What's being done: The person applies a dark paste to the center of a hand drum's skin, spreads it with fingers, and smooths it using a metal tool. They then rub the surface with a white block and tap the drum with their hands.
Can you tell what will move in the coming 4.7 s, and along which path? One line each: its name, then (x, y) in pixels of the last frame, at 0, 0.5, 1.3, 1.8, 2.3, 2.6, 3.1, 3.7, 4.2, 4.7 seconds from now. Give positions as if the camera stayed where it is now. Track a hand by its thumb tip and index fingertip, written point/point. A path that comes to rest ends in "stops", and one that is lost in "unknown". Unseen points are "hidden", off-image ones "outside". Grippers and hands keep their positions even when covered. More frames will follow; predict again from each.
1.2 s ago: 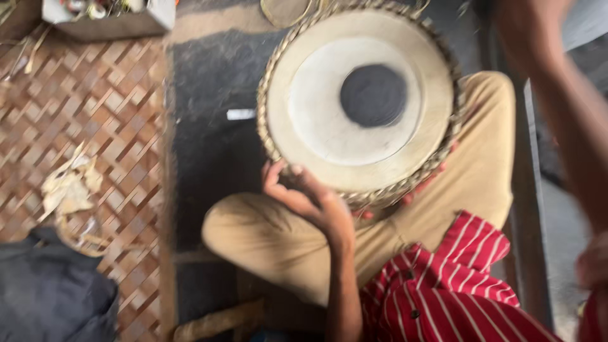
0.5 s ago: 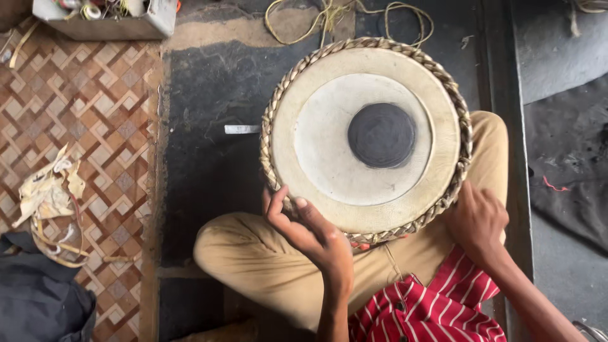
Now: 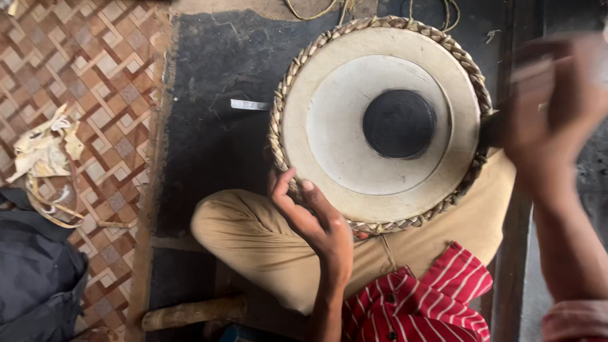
hand drum with braided rim and black center: (380, 124) (383, 120) (383, 118) (393, 121) (407, 118) (397, 118) (387, 125) (370, 132) (361, 130) (364, 128)
smooth dark polishing stone: (498, 128) (407, 43) (385, 113) (411, 83) (441, 49) (461, 26) (389, 127) (380, 186) hidden hidden
left hand: (307, 183)/(295, 169) (314, 179)/(301, 164) (334, 191)/(332, 163) (346, 180)/(345, 154) (367, 185)/(362, 156) (348, 194)/(344, 165) (332, 204)/(331, 176) (401, 188)/(365, 152) (403, 104)/(393, 99) (367, 68)/(354, 69)
right hand: (499, 101)/(500, 82) (365, 69)/(378, 39) (361, 98)/(378, 71) unknown

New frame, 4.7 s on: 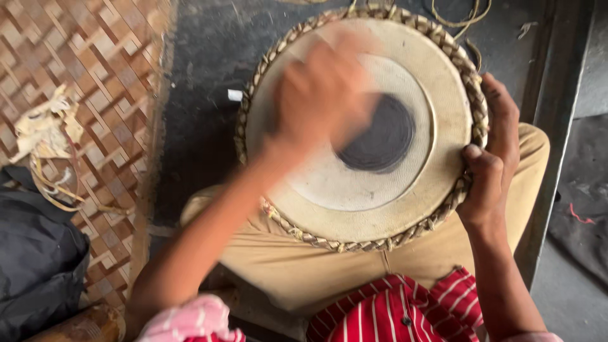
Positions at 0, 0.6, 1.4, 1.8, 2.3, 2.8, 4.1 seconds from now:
hand drum with braided rim and black center: (362, 130) (356, 126) (371, 138) (376, 139) (383, 139) (374, 137) (373, 134)
left hand: (366, 66)/(352, 66) (414, 97)/(400, 96) (356, 31)/(346, 36) (378, 62)/(369, 66) (327, 40)/(318, 43) (389, 134)/(372, 111) unknown
right hand: (469, 156)/(483, 85) (471, 149)/(477, 78) (466, 203)/(503, 137) (464, 218)/(511, 160) (470, 213)/(514, 156) (460, 212)/(505, 165) (449, 213)/(501, 174)

